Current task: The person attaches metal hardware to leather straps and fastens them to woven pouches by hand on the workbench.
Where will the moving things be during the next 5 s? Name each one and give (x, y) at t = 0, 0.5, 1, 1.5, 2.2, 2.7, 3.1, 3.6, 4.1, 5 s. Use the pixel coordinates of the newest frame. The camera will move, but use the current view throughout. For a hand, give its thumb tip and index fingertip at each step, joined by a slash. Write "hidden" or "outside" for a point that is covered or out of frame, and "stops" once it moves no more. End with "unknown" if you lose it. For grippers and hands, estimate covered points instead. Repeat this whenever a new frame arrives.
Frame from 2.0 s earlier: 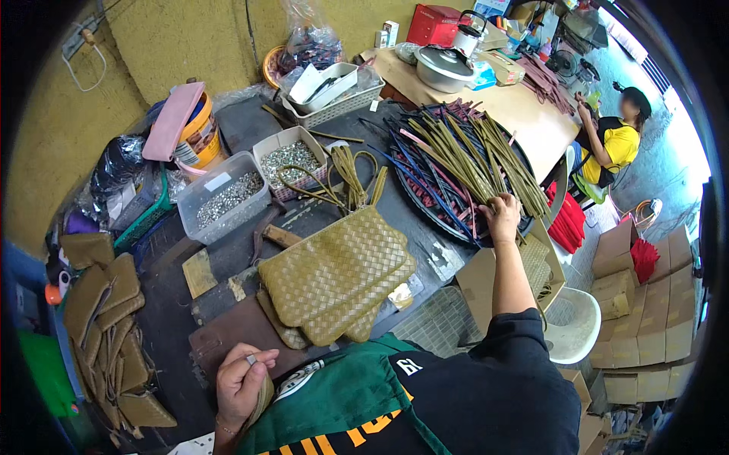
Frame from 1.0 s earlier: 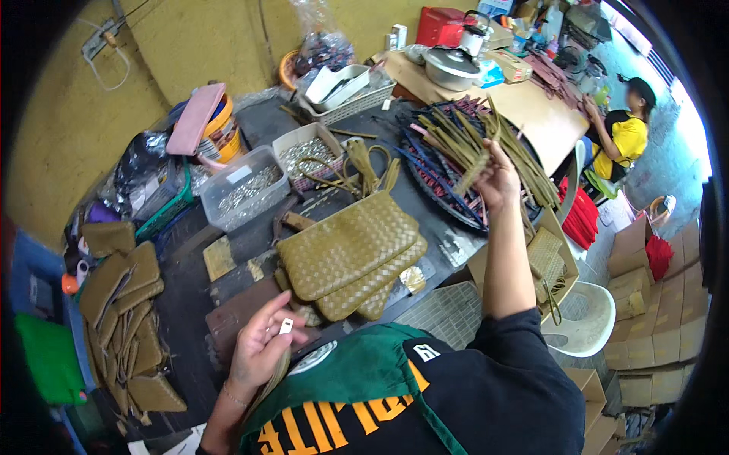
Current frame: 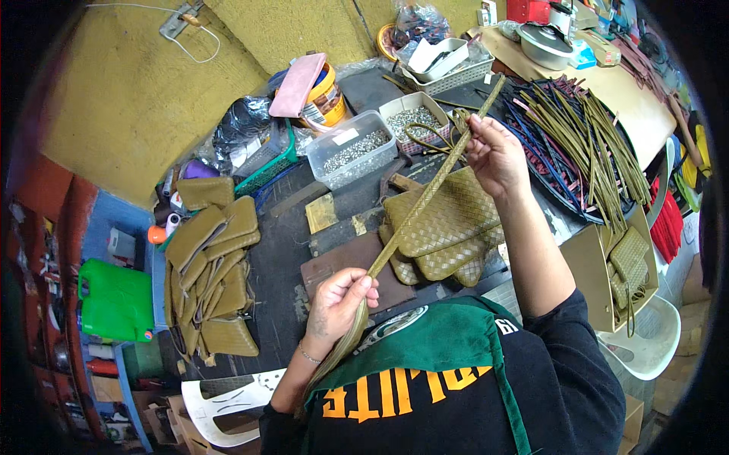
olive leather strap: (436, 182) (442, 186) (441, 181) (440, 179) (436, 181) (438, 182) (400, 205) (410, 201) (404, 210) (430, 198)
olive woven pouch: (344, 347) (345, 345) (349, 340) (349, 338) (352, 341) (355, 342) (350, 349) (342, 363) (340, 363) (351, 349)
left hand: (367, 280)/(374, 282) (366, 283)/(369, 273) (366, 283)/(362, 260) (364, 280)/(363, 263) (355, 271)/(373, 273) (369, 279)/(376, 274) (374, 272)/(381, 262) (380, 292)/(384, 291) (383, 291)/(382, 289) (374, 288)/(371, 287)
right hand: (476, 118)/(475, 122) (487, 112)/(482, 110) (495, 115)/(486, 103) (493, 116)/(485, 106) (483, 100)/(480, 104) (482, 98)/(480, 101) (403, 200)/(405, 204) (396, 238)/(396, 235) (390, 266)/(388, 246) (385, 277)/(383, 259)

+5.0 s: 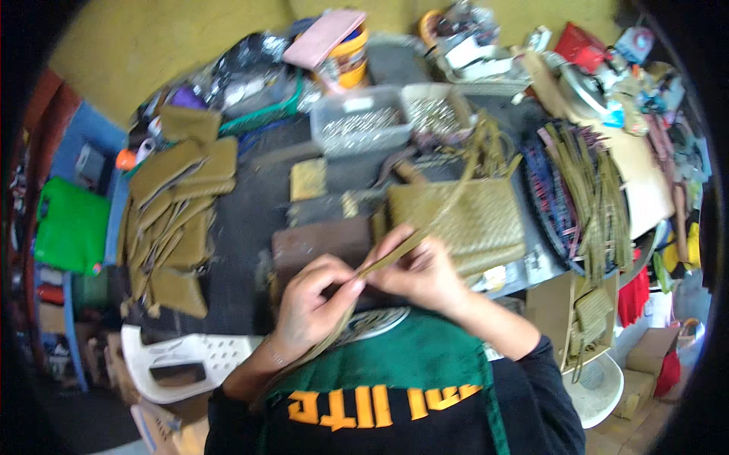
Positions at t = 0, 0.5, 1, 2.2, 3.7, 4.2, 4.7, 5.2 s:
olive leather strap: (447, 205) (321, 176) (331, 188) (356, 201) (444, 238) (473, 231) (540, 244) (510, 303)
olive woven pouch: (319, 347) (298, 333) (288, 334) (295, 366) (297, 400) (300, 400) (302, 374) (292, 381)
small metal rivet post: hidden hidden hidden (366, 264) (417, 346) (421, 359) (380, 293) hidden
left hand: (358, 285)/(354, 283) (309, 268)/(311, 274) (315, 254)/(319, 261) (344, 273)/(340, 269) (409, 351)/(401, 343) (415, 369)/(411, 360) (377, 305)/(373, 299) (368, 305)/(366, 295)
right hand: (374, 277)/(377, 257) (428, 90)/(434, 91) (437, 122)/(442, 120) (376, 267)/(367, 257) (411, 161)/(412, 138) (427, 124)/(429, 120) (437, 194)/(431, 178) (396, 285)/(394, 268)

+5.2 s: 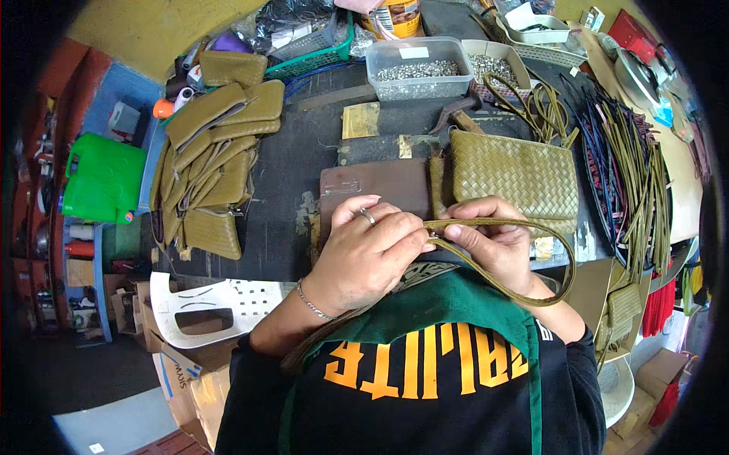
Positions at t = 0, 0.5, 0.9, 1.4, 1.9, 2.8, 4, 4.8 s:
olive leather strap: (569, 267) (565, 280) (577, 277) (584, 243) (572, 287) (515, 214) (490, 199) (491, 218)
olive woven pouch: (330, 329) (329, 331) (333, 331) (334, 328) (333, 340) (311, 334) (301, 320) (299, 327)
left hand: (423, 252)/(423, 239) (422, 258)/(415, 251) (423, 259)/(429, 241) (430, 254)/(432, 241) (437, 262)/(444, 249) (394, 255)/(394, 239) (387, 247)/(385, 225) (396, 240)/(399, 227)
right hand: (456, 232)/(456, 213) (456, 249)/(459, 238) (447, 262)/(455, 240) (453, 248)/(467, 229) (453, 261)/(470, 253) (450, 118)/(435, 98) (411, 90)/(410, 83) (388, 103)/(387, 104)

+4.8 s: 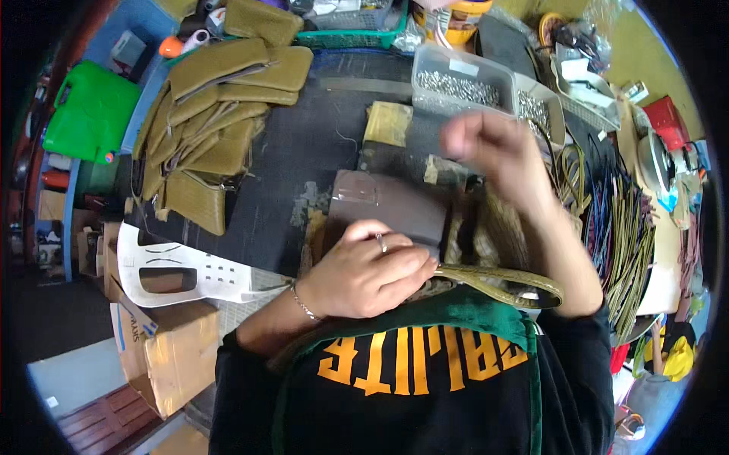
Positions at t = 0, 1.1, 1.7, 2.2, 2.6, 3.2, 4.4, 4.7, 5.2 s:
olive leather strap: (515, 284) (515, 342) (524, 339) (544, 285) (553, 281) (553, 279) (542, 241) (526, 240) (695, 179)
olive woven pouch: (302, 341) (342, 360) (342, 358) (345, 363) (332, 372) (362, 347) (351, 359) (359, 354) (585, 288)
left hand: (419, 275)/(428, 265) (435, 311)/(446, 307) (439, 313)/(446, 306) (450, 320)/(458, 252) (458, 314)/(477, 251) (465, 285)/(459, 301) (453, 286)/(452, 275) (449, 280)/(447, 270) (408, 203)/(412, 203)
right hand: (456, 132)/(452, 131) (464, 305)/(458, 297) (464, 320)/(461, 303) (458, 292)/(458, 274) (459, 289)/(461, 271) (481, 308)/(484, 274) (481, 269)/(483, 249) (461, 283)/(453, 273) (662, 219)/(647, 213)

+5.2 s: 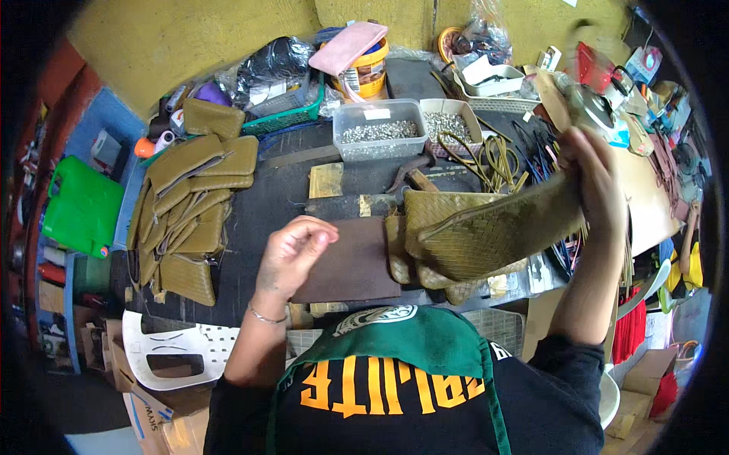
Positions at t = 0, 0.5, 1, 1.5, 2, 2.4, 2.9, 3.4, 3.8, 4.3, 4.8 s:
olive leather strap: (581, 74) (493, 155) stops
olive woven pouch: (501, 233) (477, 250) (497, 236) (506, 229) stops
olive woven pouch: (213, 118) (213, 118) (213, 118) (213, 118) (214, 119) (202, 114) (359, 169) (368, 234) (354, 255) (360, 259) (354, 240)
left hand: (328, 232)/(337, 234) (428, 264)/(419, 215) (470, 255)/(454, 218) (215, 172)/(201, 164) (264, 135)/(253, 136) (202, 122)/(201, 117) (286, 211)/(291, 194) (340, 285)/(343, 275) (347, 188)/(348, 166) (364, 203)/(369, 185) (332, 166)/(336, 164)
right hand: (567, 134)/(555, 141) (519, 215)/(527, 200) (530, 209)/(531, 190) (573, 213)/(575, 205) (592, 207)/(596, 202) (579, 196)/(581, 186) (404, 182)/(406, 160) (403, 208)/(420, 192) (384, 246)/(370, 235) (388, 200)/(382, 180) (401, 225)/(386, 211)

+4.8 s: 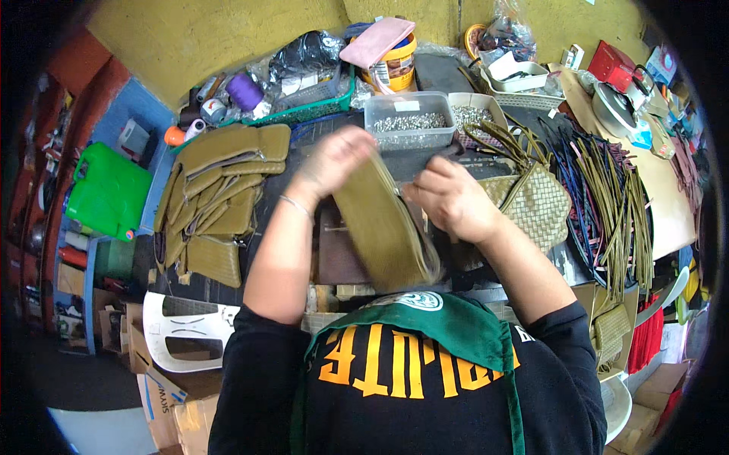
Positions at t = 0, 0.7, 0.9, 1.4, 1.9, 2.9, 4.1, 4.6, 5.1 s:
olive woven pouch: (384, 222) (380, 286) (405, 293) (402, 289) (373, 312) (380, 296) (380, 292) (380, 291) (336, 309)
olive leather strap: hidden hidden hidden (617, 228) (540, 190) (490, 219) (492, 219) (491, 219) (454, 246)
left hand: (364, 149)/(368, 148) (404, 226)/(419, 203) (424, 247)/(419, 242) (412, 246)/(420, 254) (463, 243)/(470, 248) (360, 244)/(364, 264) (369, 248)/(376, 233) (371, 247)/(374, 230) (381, 231)/(379, 207)
right hand: (430, 207)/(416, 192) (431, 229)/(423, 219) (452, 229)/(453, 214) (602, 242)/(608, 249) (505, 213)/(506, 206) (569, 190)/(555, 191) (580, 199)/(577, 182) (579, 202)/(577, 185) (562, 273)/(562, 263)

